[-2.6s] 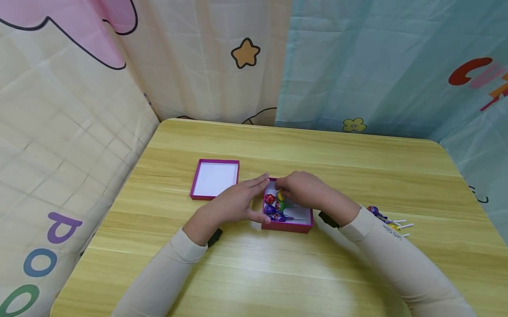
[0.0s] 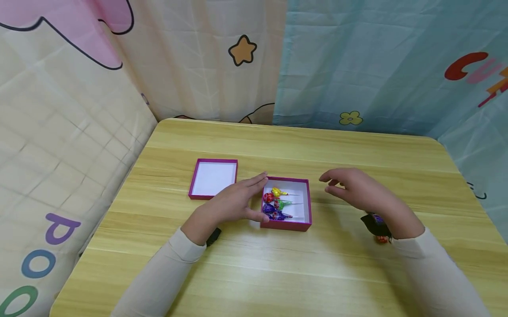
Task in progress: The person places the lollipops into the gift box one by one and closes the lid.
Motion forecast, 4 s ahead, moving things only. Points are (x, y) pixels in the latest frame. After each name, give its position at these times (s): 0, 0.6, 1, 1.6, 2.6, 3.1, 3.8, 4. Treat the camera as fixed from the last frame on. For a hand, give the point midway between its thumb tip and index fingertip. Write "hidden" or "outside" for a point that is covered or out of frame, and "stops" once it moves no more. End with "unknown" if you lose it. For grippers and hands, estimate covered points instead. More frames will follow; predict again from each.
purple lollipop: (372, 209) (372, 209) (372, 209) (370, 210) (362, 200) (353, 197) (338, 190) (332, 189)
right hand: (322, 187) (350, 194) (360, 203) (368, 213) (362, 203) (353, 201) (337, 195) (330, 194)

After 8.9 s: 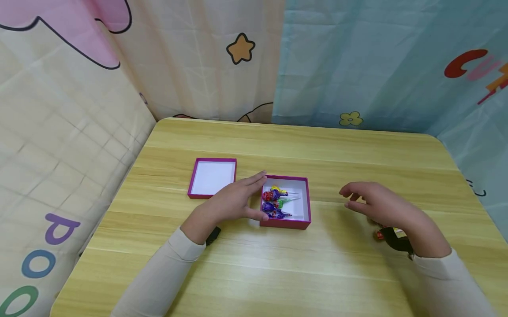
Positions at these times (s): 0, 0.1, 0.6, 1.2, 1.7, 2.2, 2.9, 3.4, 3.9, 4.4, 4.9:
purple lollipop: hidden hidden (377, 220) (375, 217) (376, 218) (372, 212) (359, 204) (345, 199) (327, 193) (304, 191) (288, 194)
right hand: (342, 202) (347, 203) (365, 210) (372, 220) (373, 222) (368, 216) (358, 210) (343, 204) (325, 199) (301, 195) (286, 197)

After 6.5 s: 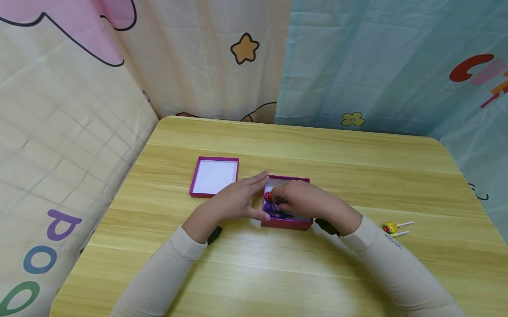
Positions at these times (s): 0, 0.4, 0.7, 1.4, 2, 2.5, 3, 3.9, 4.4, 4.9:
yellow lollipop: (390, 228) (390, 228) (390, 228) (390, 228) (390, 228) (389, 227) (390, 226) (374, 208) (349, 196) (319, 193)
right hand: (274, 208) (279, 205) (295, 198) (346, 201) (374, 213) (385, 225) (386, 230) (372, 213) (347, 203) (318, 200)

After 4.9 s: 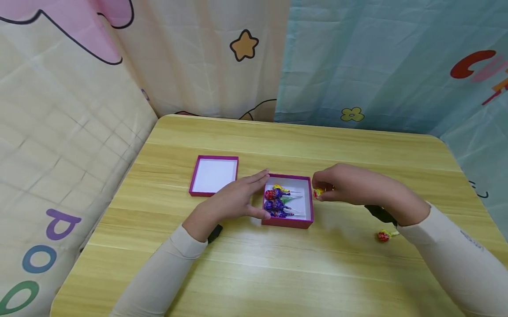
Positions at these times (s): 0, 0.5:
yellow lollipop: (318, 193) (300, 192)
right hand: (317, 199) (298, 196)

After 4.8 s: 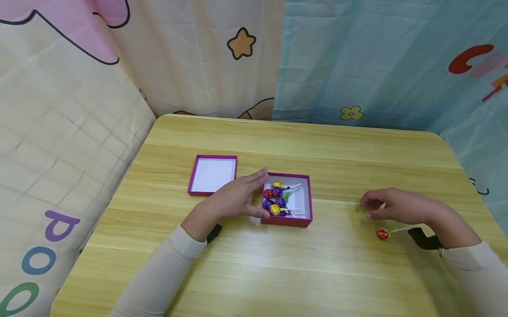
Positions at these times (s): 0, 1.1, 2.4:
red and lime-green lollipop: (383, 233) (383, 232) (332, 185)
right hand: (364, 214) (378, 234) (330, 190)

